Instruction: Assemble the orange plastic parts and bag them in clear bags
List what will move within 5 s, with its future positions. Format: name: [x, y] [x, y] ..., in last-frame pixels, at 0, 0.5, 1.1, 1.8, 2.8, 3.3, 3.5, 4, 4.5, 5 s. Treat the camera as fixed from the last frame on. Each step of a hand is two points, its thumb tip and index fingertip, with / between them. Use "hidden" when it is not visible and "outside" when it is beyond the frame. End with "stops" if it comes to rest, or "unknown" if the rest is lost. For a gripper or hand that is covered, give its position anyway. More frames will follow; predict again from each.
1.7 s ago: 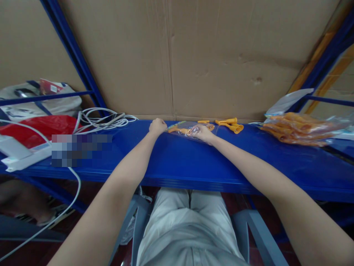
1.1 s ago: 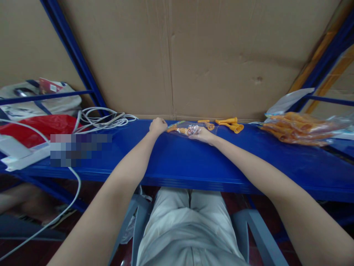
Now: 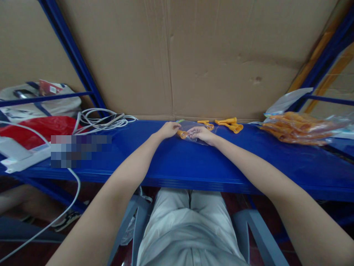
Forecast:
clear plastic bag with colorful header: [191, 131] [187, 133] [174, 128] [176, 128] [176, 129] [185, 133] [187, 134] stops
orange balloon-shaped part: [182, 134] [181, 136] [169, 131] [171, 131] [172, 132] [180, 136] [182, 137] stops
orange balloon-shaped part: [206, 124] [206, 124] [207, 123] [207, 124] [192, 130] [193, 129] [189, 131] stops
left hand: [177, 128]/[182, 128] [181, 128]/[182, 133] [165, 126]/[165, 129] [166, 125]/[167, 129] [168, 126]/[168, 128] [180, 129]/[179, 128] [183, 130]/[181, 129] [184, 131]/[184, 131] stops
right hand: [191, 138]/[186, 133] [192, 135]/[187, 132] [207, 127]/[208, 125] [210, 127]/[213, 126] [196, 130]/[197, 127] [198, 131]/[197, 131] [194, 135]/[190, 133] [194, 134]/[190, 133] [194, 133]/[189, 128] [191, 133]/[192, 128]

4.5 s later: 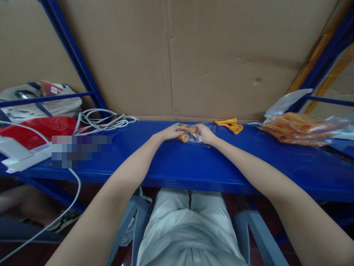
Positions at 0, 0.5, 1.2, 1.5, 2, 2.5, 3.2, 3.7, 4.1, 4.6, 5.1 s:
clear plastic bag with colorful header: [189, 134] [189, 134] [189, 133] [189, 133] [189, 133] [189, 133] [181, 130] stops
orange balloon-shaped part: [183, 137] [183, 138] [183, 137] [182, 137] [181, 136] [181, 136] [174, 133] stops
orange balloon-shaped part: [189, 129] [188, 129] [187, 128] [187, 128] [186, 128] [186, 128] [178, 126] stops
orange balloon-shaped part: [233, 128] [233, 128] [233, 128] [233, 128] [233, 128] [233, 128] [225, 129] [221, 130] [217, 130] [213, 128] [210, 130]
left hand: [184, 132]/[185, 131] [184, 132]/[186, 132] [184, 130]/[185, 130] [182, 129]/[183, 130] [182, 128]/[182, 127] [182, 129]/[182, 128] [172, 126]/[172, 127] stops
right hand: [194, 133]/[190, 129] [192, 133]/[192, 128] [190, 135]/[190, 127] [189, 131]/[191, 134] [186, 138]/[185, 136] [185, 138]/[185, 137] [220, 123]/[220, 119] [222, 120]/[223, 123] [222, 129]/[217, 125] [220, 130]/[216, 124] [219, 134]/[216, 133]

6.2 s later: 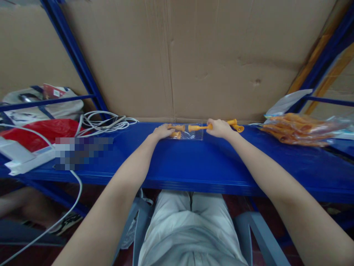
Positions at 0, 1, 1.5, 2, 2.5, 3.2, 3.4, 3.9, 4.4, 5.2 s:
clear plastic bag with colorful header: [181, 132] [186, 134] [188, 135] [190, 134] [190, 134] [190, 134] [190, 134] [190, 133] [182, 131] [181, 132]
orange balloon-shaped part: [176, 135] [182, 138] [185, 139] [186, 139] [185, 139] [185, 139] [186, 140] [184, 139] [176, 136] [176, 136]
orange balloon-shaped part: [179, 128] [184, 131] [187, 132] [187, 132] [187, 132] hidden hidden hidden hidden hidden
orange balloon-shaped part: [199, 128] [199, 124] [198, 129] [193, 130] [192, 130] [191, 130] [191, 131] [187, 130] [183, 128] [183, 129]
right hand: [208, 129]/[207, 125] [206, 127]/[208, 129] [205, 131]/[206, 128] [195, 130]/[200, 126] [200, 132]/[200, 129] [193, 134]/[192, 135] [193, 134]/[192, 136] [192, 134]/[189, 131] [215, 129]/[214, 124] [214, 129]/[213, 124]

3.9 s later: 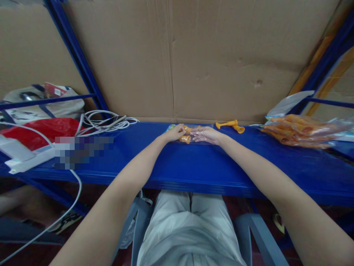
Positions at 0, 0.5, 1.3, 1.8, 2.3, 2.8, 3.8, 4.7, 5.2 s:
clear plastic bag with colorful header: [190, 134] [182, 132] stops
orange balloon-shaped part: [185, 139] [176, 136] stops
orange balloon-shaped part: [221, 125] [220, 125] [218, 126] [218, 126] [213, 128] [212, 129] [209, 130] [215, 129] [209, 126]
left hand: [185, 132]/[184, 134] [175, 128]/[175, 130] [174, 127]/[174, 130] [174, 128]/[175, 130] [174, 128]/[174, 131] [174, 128]/[174, 130] [174, 128]/[174, 131] [174, 128]/[175, 130] [171, 125]/[171, 127]
right hand: [193, 134]/[189, 131] [216, 129]/[214, 125] [214, 130]/[214, 125] [214, 130]/[213, 130] [211, 127]/[211, 126] [206, 133]/[206, 127] [206, 131]/[205, 130] [216, 135]/[219, 133] [217, 130]/[214, 129]

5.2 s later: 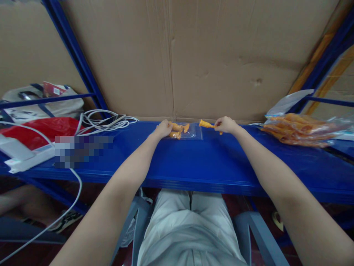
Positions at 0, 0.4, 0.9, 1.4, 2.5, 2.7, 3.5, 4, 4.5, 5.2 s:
clear plastic bag with colorful header: [181, 131] [182, 130] [186, 131] [188, 132] [189, 132] [188, 132] [185, 130] [185, 130] [185, 130] [189, 132]
orange balloon-shaped part: [209, 126] [200, 132] [196, 131] [191, 132] [188, 133] [188, 132] hidden hidden hidden hidden
orange balloon-shaped part: [232, 125] [232, 125] [232, 125] [232, 125] [232, 125] [232, 125] [223, 129] [219, 127] [205, 129] [197, 131]
left hand: [171, 124]/[171, 126] [172, 126]/[172, 126] [177, 127]/[178, 126] [179, 126]/[180, 125] [175, 127]/[174, 126] [175, 127]/[174, 127] [171, 125]/[168, 127] [171, 126]/[168, 128] [171, 126]/[169, 128] [177, 126]/[177, 127]
right hand: [216, 129]/[214, 128] [208, 133]/[204, 133] [204, 133]/[201, 133] [203, 134]/[200, 134] [199, 136]/[194, 134] [202, 131]/[197, 130] [228, 123]/[228, 124] [223, 128]/[221, 127] [208, 130]/[206, 129] [201, 132]/[201, 132]

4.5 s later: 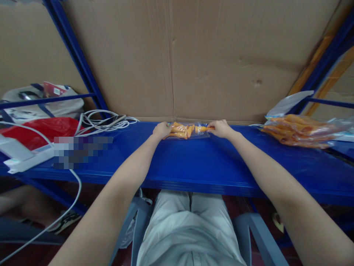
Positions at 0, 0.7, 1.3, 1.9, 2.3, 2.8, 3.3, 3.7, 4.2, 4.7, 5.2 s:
clear plastic bag with colorful header: [185, 131] [189, 132] [193, 132] [194, 132] [192, 132] [188, 132] [189, 133] [189, 133] [188, 138] [190, 143] [190, 144]
orange balloon-shaped part: [205, 129] [197, 131] [199, 131] [200, 131] [197, 132] [193, 133] hidden hidden hidden hidden hidden
left hand: [171, 127]/[169, 128] [177, 127]/[177, 128] [185, 128]/[179, 128] [185, 128]/[187, 128] [184, 126]/[186, 127] [174, 121]/[173, 124] [178, 126]/[176, 124] [177, 126]/[179, 127] [181, 122]/[179, 126] [179, 125]/[179, 128] [179, 129]/[178, 129]
right hand: [208, 130]/[206, 130] [201, 133]/[201, 133] [206, 126]/[204, 123] [204, 129]/[206, 128] [203, 132]/[202, 130] [200, 133]/[198, 131] [201, 136]/[201, 134] [198, 122]/[202, 130] [208, 125]/[209, 127] [204, 131]/[205, 133] [204, 131]/[204, 129]

